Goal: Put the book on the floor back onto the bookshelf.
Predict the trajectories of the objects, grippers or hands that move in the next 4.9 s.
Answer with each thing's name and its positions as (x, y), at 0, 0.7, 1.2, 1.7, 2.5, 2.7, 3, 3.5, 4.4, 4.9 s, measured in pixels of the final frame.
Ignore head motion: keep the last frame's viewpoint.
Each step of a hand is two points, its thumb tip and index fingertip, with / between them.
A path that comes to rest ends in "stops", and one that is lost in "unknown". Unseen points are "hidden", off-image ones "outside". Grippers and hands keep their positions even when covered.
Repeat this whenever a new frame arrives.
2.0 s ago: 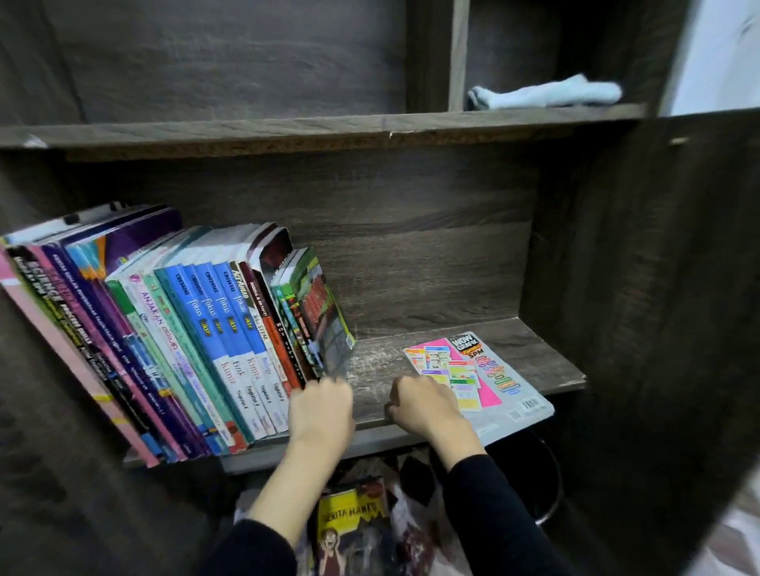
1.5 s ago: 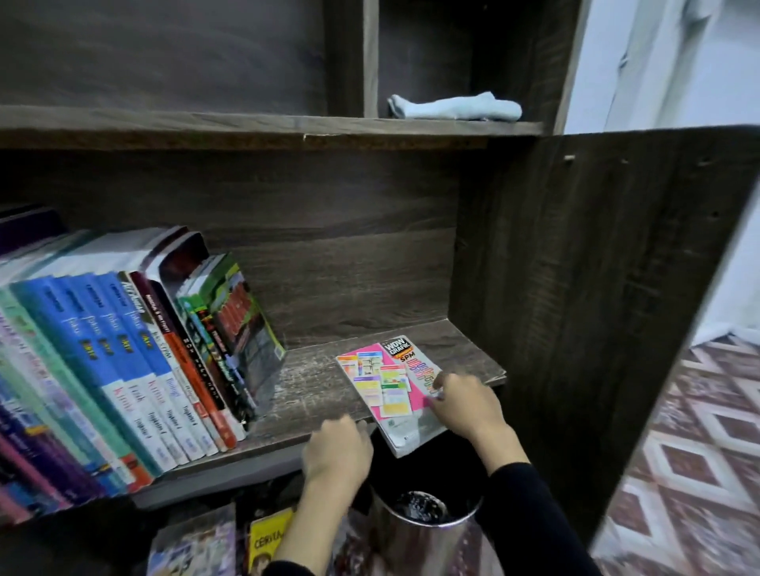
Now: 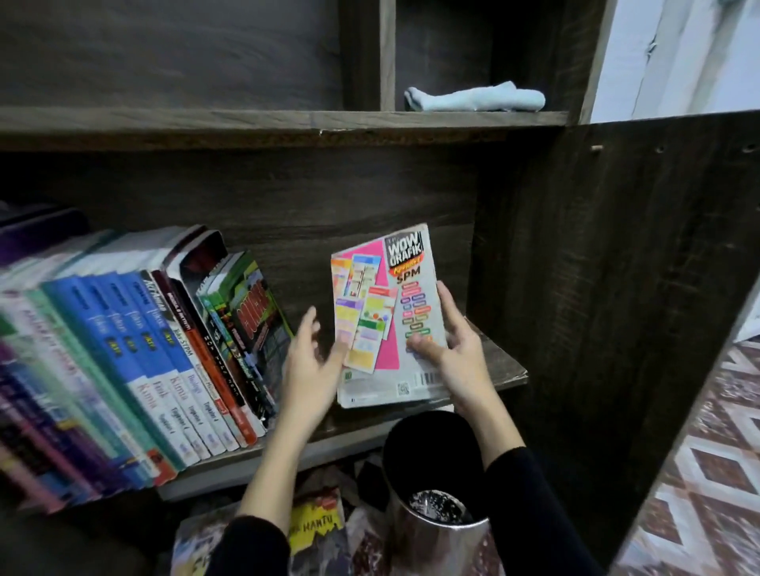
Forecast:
pink and white WOW Grafik book: (387, 316) (267, 336) (265, 343) (268, 331) stops
yellow and black Cerita Hantu book: (316, 540) (316, 540) (316, 540) (316, 540) (316, 540) (316, 540) (316, 540) (302, 541) (308, 558) (312, 564)
left hand: (347, 329)/(311, 301) (271, 300)/(239, 248) (267, 331)/(237, 264) (251, 326)/(226, 269) (256, 434)/(250, 423) (272, 478)/(266, 469) (282, 530)/(280, 527) (297, 560)/(272, 548) (313, 571)/(271, 552) (313, 565)/(283, 538)
right hand: (410, 338)/(437, 283) (266, 378)/(266, 338) (277, 428)/(272, 373) (285, 411)/(280, 369) (291, 429)/(302, 423) (307, 485)/(320, 474) (325, 531)/(339, 525) (315, 550)/(341, 528) outside/(348, 527) outside/(350, 531)

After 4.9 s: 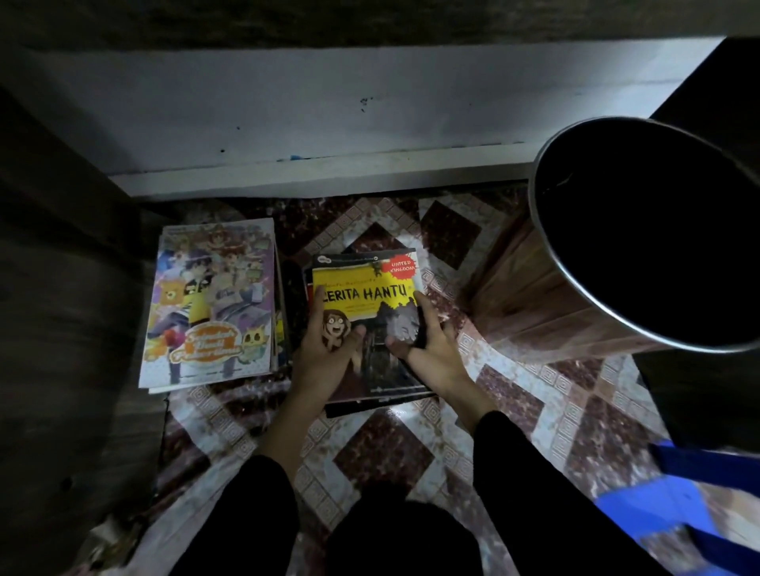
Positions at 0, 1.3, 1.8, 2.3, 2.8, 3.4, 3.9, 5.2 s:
yellow and black Cerita Hantu book: (369, 325) hidden hidden outside outside hidden outside hidden
blue Bahasa Melayu book: hidden hidden outside outside (738, 228) hidden outside outside
red and black book: (368, 406) hidden hidden outside outside hidden hidden hidden

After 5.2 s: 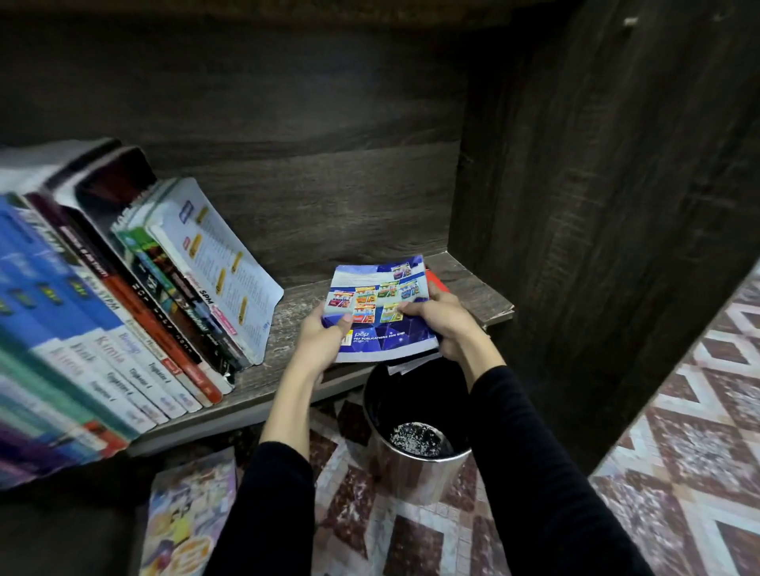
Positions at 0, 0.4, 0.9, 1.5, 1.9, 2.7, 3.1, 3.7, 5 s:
blue Bahasa Melayu book: (378, 309) (330, 246) (234, 256) (237, 284) (232, 274) stops
red and black book: (437, 285) (437, 285) (437, 285) (437, 285) (437, 285) (437, 285) (422, 312) (415, 327) (248, 238)
left hand: (349, 314)/(348, 303) (275, 251)/(258, 231) (250, 219)/(172, 148) (219, 261)/(165, 203) (214, 262)/(164, 204) (305, 345)/(292, 334) (378, 330)/(363, 347) (377, 301)/(356, 321) (258, 212)/(195, 128)
right hand: (397, 312)/(403, 289) (348, 266)/(370, 203) (247, 304)/(259, 253) (253, 362)/(246, 311) (257, 346)/(252, 302) (372, 325)/(371, 314) (451, 324)/(471, 319) (430, 322)/(450, 308) (264, 314)/(278, 255)

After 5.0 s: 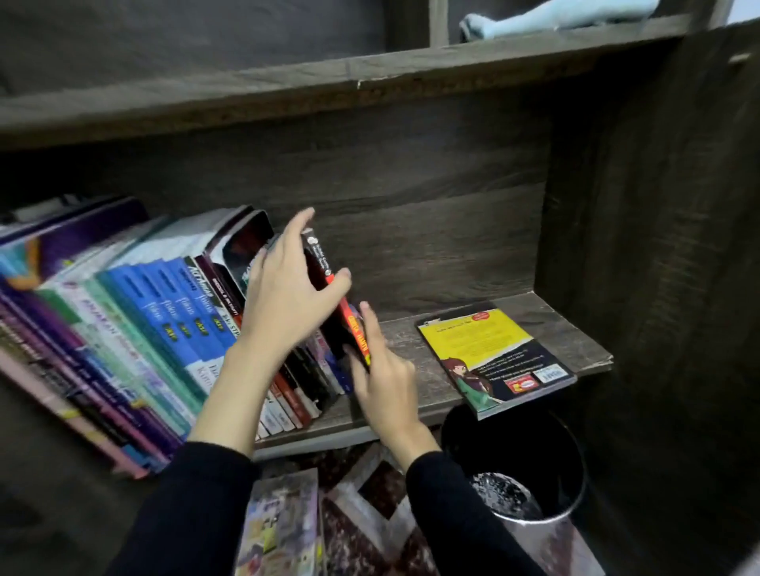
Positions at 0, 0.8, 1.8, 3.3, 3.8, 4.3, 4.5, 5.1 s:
yellow and black Cerita Hantu book: (494, 355) (494, 355) (473, 356) (452, 289) (329, 315) (335, 322) (336, 321) (337, 315)
red and black book: (338, 303) (319, 317) (322, 342) stops
left hand: (348, 264)/(305, 200) (341, 307)/(296, 243) (403, 351)/(366, 314) (387, 303)/(341, 281) (329, 269)/(306, 223) (338, 314)/(309, 248) (337, 317)/(306, 252) (333, 310)/(307, 252)
right hand: (349, 351)/(363, 299) (340, 399)/(332, 330) (466, 350)/(476, 336) (459, 314)/(491, 238) (333, 360)/(349, 296) (363, 390)/(346, 335) (363, 399)/(352, 347) (363, 383)/(357, 339)

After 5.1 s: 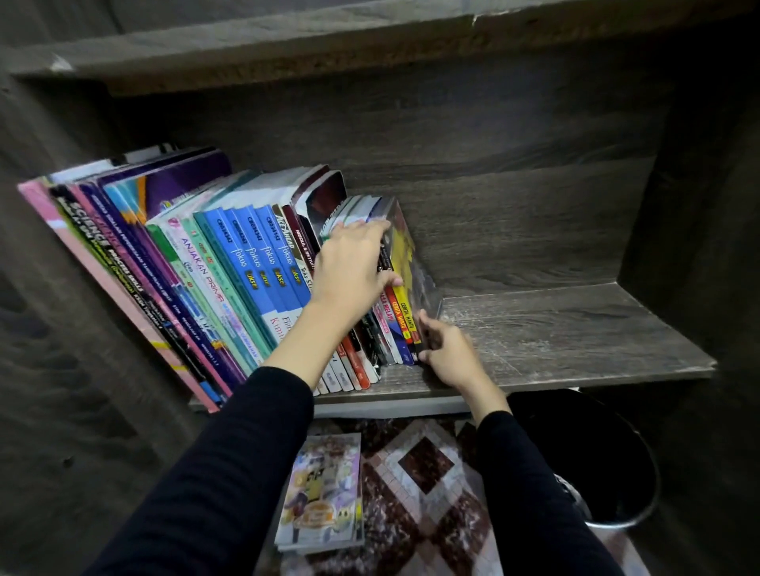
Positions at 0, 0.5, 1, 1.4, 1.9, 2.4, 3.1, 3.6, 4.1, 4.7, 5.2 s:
pastel cartoon comic book: (321, 490) (321, 490) (321, 490) (321, 490) (321, 490) (320, 483) (333, 513) (335, 510) (400, 500) (564, 506) (647, 393)
maroon and black book: hidden hidden hidden hidden hidden hidden (294, 497) (295, 491) (395, 567) (533, 565) (608, 469)
white book with deer picture: hidden hidden hidden hidden hidden hidden hidden hidden hidden (569, 409) (569, 335)
left hand: (406, 276)/(384, 214) (399, 271)/(382, 209) (387, 356)/(379, 348) (341, 449)/(332, 433) (300, 497)/(291, 504) (306, 510)/(278, 512) (306, 518)/(301, 539) (322, 505)/(298, 496) (383, 470)/(367, 445) (523, 460)/(510, 439) (585, 362)/(572, 347)
right hand: (424, 356)/(420, 311) (429, 354)/(428, 336) (439, 373)/(436, 374) (394, 450)/(397, 444) (366, 501)/(375, 505) (336, 517)/(363, 495) (351, 515)/(384, 497) (345, 514)/(372, 479) (412, 494)/(457, 458) (584, 484)/(645, 437) (663, 381)/(736, 344)

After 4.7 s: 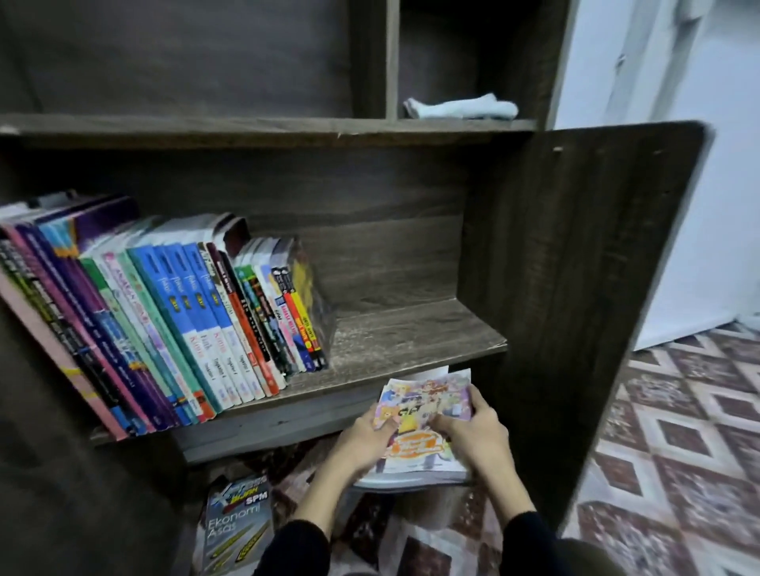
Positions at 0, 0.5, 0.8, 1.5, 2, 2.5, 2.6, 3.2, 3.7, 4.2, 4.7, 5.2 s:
pastel cartoon comic book: (419, 428) (454, 354) (426, 352) (413, 355) (498, 270) (508, 353) (511, 357) (455, 383) (460, 379) (466, 375) (472, 371) (472, 371)
maroon and black book: (410, 486) (448, 408) (432, 402) (369, 336) (433, 290) (452, 336) (457, 338) (445, 333) (442, 343) (413, 312) (327, 277) (314, 298)
white book with deer picture: (422, 373) (422, 326) (422, 302) hidden hidden hidden hidden (452, 374) (452, 334) stops
left hand: (399, 417)/(391, 409) (431, 343)/(424, 337) (404, 341)/(382, 334) (391, 361)/(383, 348) (401, 315)/(415, 329) (417, 332)/(400, 329) (425, 339)/(428, 341) (437, 351)/(434, 348) (421, 345)/(417, 335) (385, 323)/(364, 308) (335, 246)/(288, 197) (317, 274)/(297, 242)
right hand: (432, 416)/(465, 383) (467, 343)/(502, 319) (433, 346)/(459, 319) (416, 421)/(408, 354) (455, 299)/(503, 269) (471, 340)/(519, 346) (476, 344)/(522, 354) (459, 341)/(504, 329) (454, 355)/(474, 334) (430, 324)/(450, 290) (334, 328)/(339, 272) (318, 342)/(315, 302)

